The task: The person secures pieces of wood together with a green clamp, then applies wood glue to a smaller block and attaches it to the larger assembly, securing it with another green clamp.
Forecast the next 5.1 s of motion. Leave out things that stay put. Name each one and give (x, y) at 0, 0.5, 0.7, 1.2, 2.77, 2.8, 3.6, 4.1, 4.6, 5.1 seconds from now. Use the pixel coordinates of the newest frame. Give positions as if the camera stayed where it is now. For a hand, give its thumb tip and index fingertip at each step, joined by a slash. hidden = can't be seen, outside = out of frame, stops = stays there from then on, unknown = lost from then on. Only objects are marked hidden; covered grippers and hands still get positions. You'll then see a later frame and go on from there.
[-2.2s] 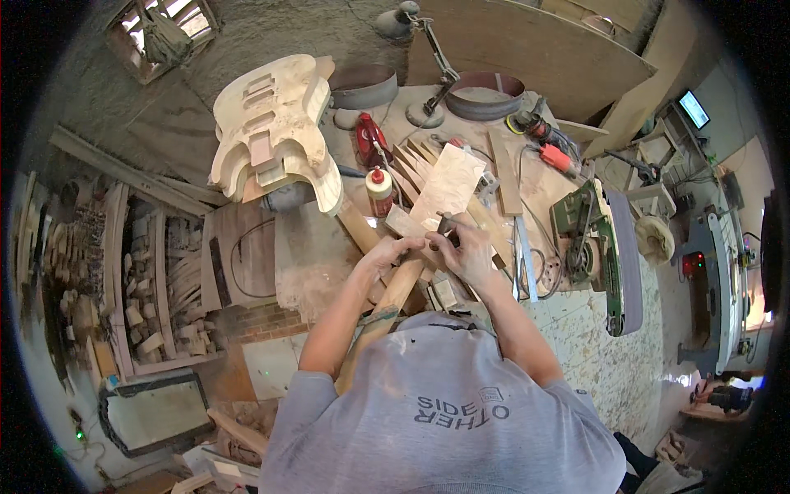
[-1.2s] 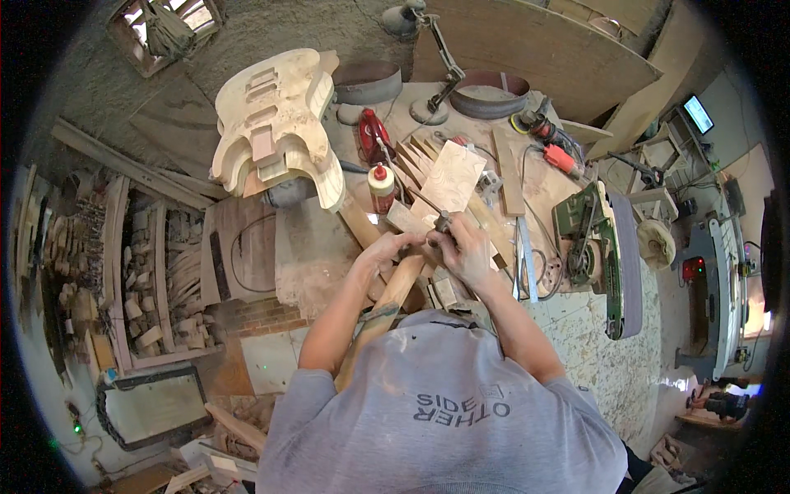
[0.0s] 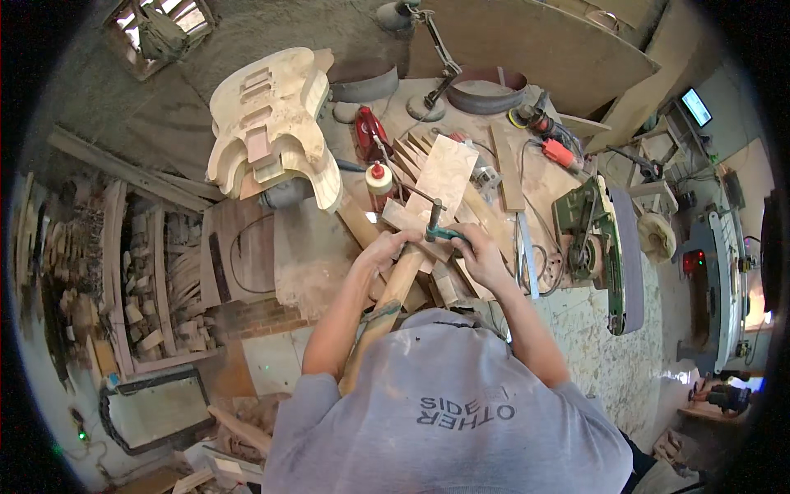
wooden guitar neck assembly: (420, 237) (414, 241) (416, 249) (412, 249) stops
green C-clamp: (442, 231) (433, 228) (454, 236) (441, 232) (433, 228) (434, 228) (435, 228) (429, 235) (419, 244) (425, 238)
left hand: (419, 234)/(429, 237) (417, 233)/(427, 235) (419, 234)/(429, 235) (417, 231)/(426, 230) (411, 236)/(425, 239) (411, 236)/(424, 239) (400, 229)/(419, 235) (398, 230)/(415, 232) (392, 248)/(405, 243) (396, 244)/(413, 239)
right hand: (453, 241)/(450, 229) (447, 226)/(446, 213) (429, 208)/(427, 192) (442, 228)/(420, 210) (435, 263)/(450, 214) (435, 263)/(450, 214) (448, 253)/(449, 233) (440, 261)/(444, 237) (442, 265)/(435, 238) (445, 259)/(438, 226)

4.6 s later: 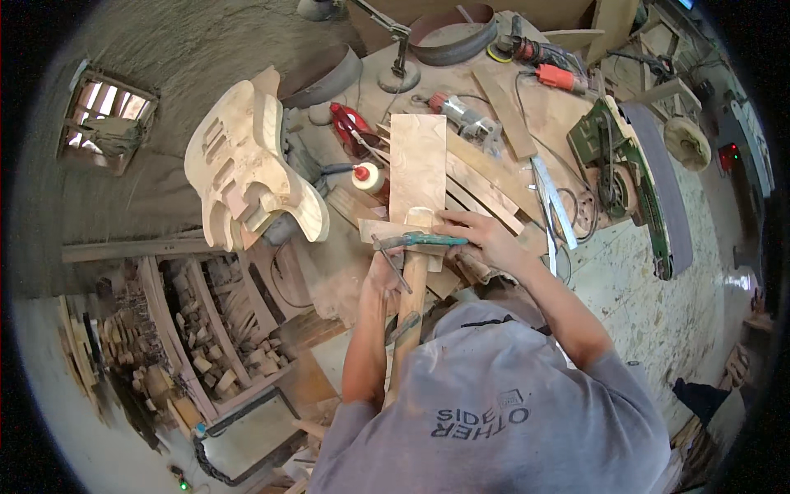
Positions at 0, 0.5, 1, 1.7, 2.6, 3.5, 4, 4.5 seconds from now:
right hand: (456, 251)/(437, 228) (450, 251)/(433, 218) (400, 248)/(402, 229) (450, 247)/(442, 194) (444, 254)/(436, 222) (443, 243)/(430, 196) (417, 228)/(416, 210) (425, 224)/(379, 233)

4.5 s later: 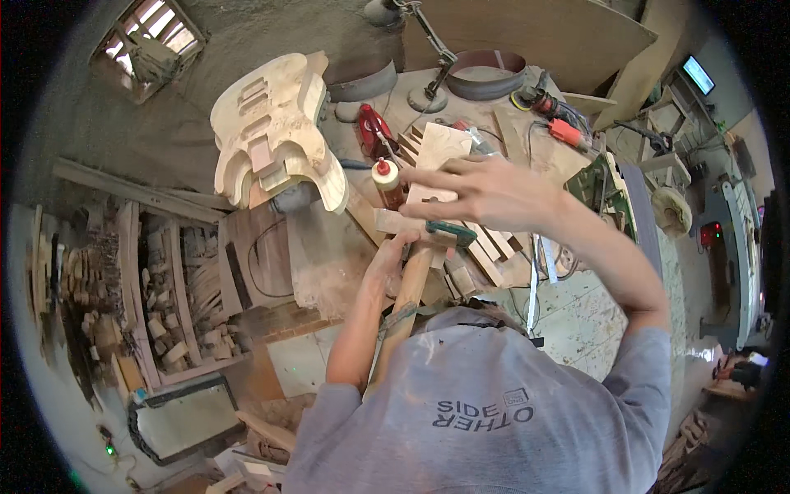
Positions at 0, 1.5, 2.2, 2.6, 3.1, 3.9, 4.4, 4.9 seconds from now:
wooden guitar neck assembly: (423, 243) (423, 246) (421, 251) (436, 230) (353, 201) (318, 246) (310, 227) (321, 240)
green C-clamp: (449, 230) (439, 239) (447, 288) (472, 273) (443, 245) (402, 207) (397, 214) (395, 204)
left hand: (417, 232)/(434, 228) (411, 241)/(419, 239) (409, 275)/(413, 257) (434, 263)/(412, 225) (362, 246)/(338, 207) (383, 274)/(297, 254) (375, 256)/(284, 238) (244, 228)/(252, 187)
right hand: (453, 210)/(412, 207) (482, 179)/(483, 187) (472, 303)/(470, 280) (497, 280)/(491, 253) (475, 238)/(470, 208) (423, 178)/(402, 149) (487, 280)/(499, 245) (510, 242)/(500, 216)

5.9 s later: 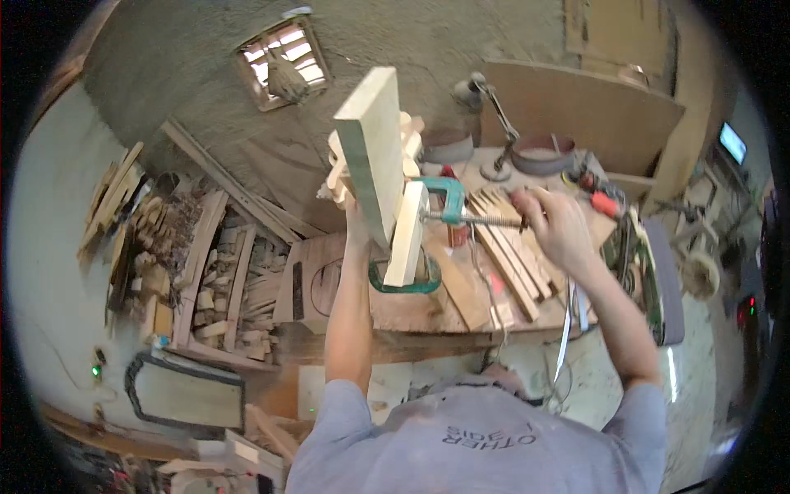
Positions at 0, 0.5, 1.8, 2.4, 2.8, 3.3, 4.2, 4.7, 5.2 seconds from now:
wooden guitar neck assembly: (388, 210) (371, 219) (365, 206) (353, 200) hidden hidden (437, 199) (451, 191) (433, 187)
green C-clamp: (451, 201) (434, 197) (439, 198) (433, 183) (445, 187) (443, 187) (411, 218) (419, 213) (412, 194)
left hand: (356, 188)/(385, 180) (349, 184)/(375, 176) (346, 171)/(380, 170) (284, 183)/(302, 152) unknown
right hand: (524, 198)/(521, 203) (505, 232)/(494, 231) (488, 268)/(472, 262) (465, 238)/(454, 232) (464, 260)/(454, 243) (462, 257)/(456, 236) (472, 169)/(462, 145) (467, 169)/(452, 165) (475, 158)/(460, 162)

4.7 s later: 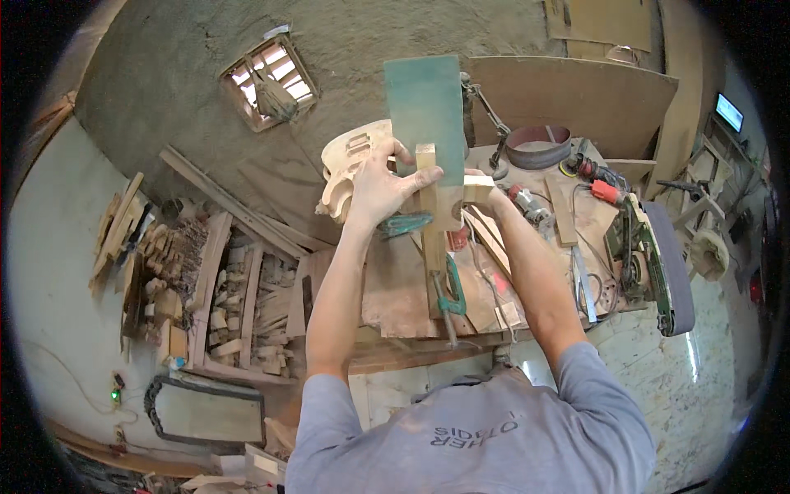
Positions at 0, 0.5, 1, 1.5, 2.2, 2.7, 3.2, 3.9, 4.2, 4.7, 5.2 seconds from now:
wooden guitar neck assembly: (434, 198) (416, 196) (391, 203) (397, 202) (394, 205) (395, 205) (393, 206) (379, 213) (354, 227) (326, 240) (337, 235)
green C-clamp: (405, 224) (396, 205) (370, 219) (379, 223) (378, 229) (378, 230) (371, 232) (351, 234) (395, 195) (385, 226) (400, 221)
left hand: (436, 173)/(403, 166) (401, 163)/(387, 156) (367, 169)/(362, 163) (374, 175)/(369, 169) (371, 179)/(365, 175) (373, 184)/(365, 175) (363, 180)/(347, 169) (320, 176)/(341, 165) (308, 189)/(337, 180) (296, 209)/(320, 193) (305, 191)/(336, 182)
right hand: (451, 173)/(436, 171) (456, 161)/(443, 166) (449, 186)/(448, 176) (420, 210)/(409, 187) (417, 180)/(400, 155) (421, 173)/(412, 140) (436, 184)/(435, 160) (426, 219)/(419, 194) (403, 285)/(386, 256) (454, 280)/(453, 257) (456, 275)/(451, 279)

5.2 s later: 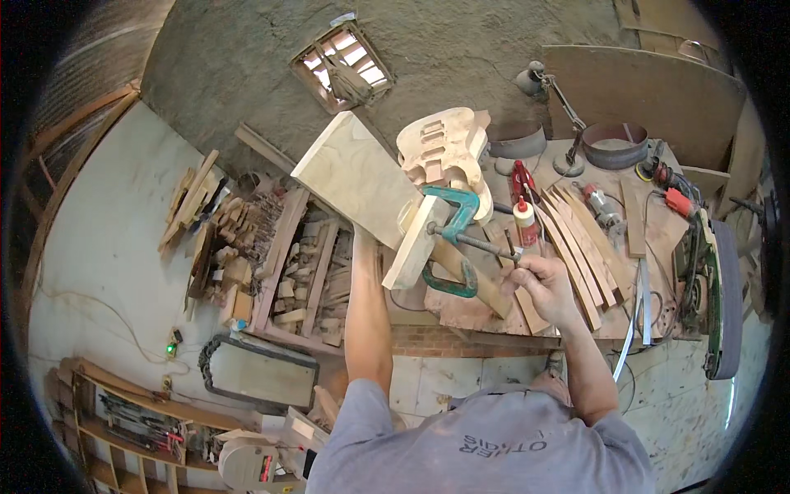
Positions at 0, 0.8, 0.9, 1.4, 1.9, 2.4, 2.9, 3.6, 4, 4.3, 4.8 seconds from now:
wooden guitar neck assembly: (401, 222) (418, 212) (419, 217) (407, 224) (410, 220) (452, 226) (552, 279) (546, 209) (449, 201) (450, 212) (463, 207)
green C-clamp: (462, 215) (493, 208) (496, 211) (497, 201) (503, 202) (516, 204) (549, 244) (539, 232) (488, 176) (485, 177) (496, 169)
left hand: (371, 178)/(402, 170) (408, 175)/(429, 170) (416, 177)/(432, 171) (411, 180)/(430, 183) (404, 188)/(429, 191) (420, 187)/(430, 181) (566, 275)/(535, 253) (559, 203)/(530, 193) (420, 140)/(427, 151) (414, 147)/(421, 161) (447, 147)/(430, 152)
right hand: (511, 276)/(506, 278) (529, 264)/(531, 250) (529, 274)/(538, 260) (525, 276)/(562, 260) (557, 231)/(569, 248) (575, 187)/(576, 221) (616, 222)/(608, 242) (611, 191)/(599, 210) (551, 271)/(544, 278) (479, 322)/(484, 325) (467, 326)/(477, 321)

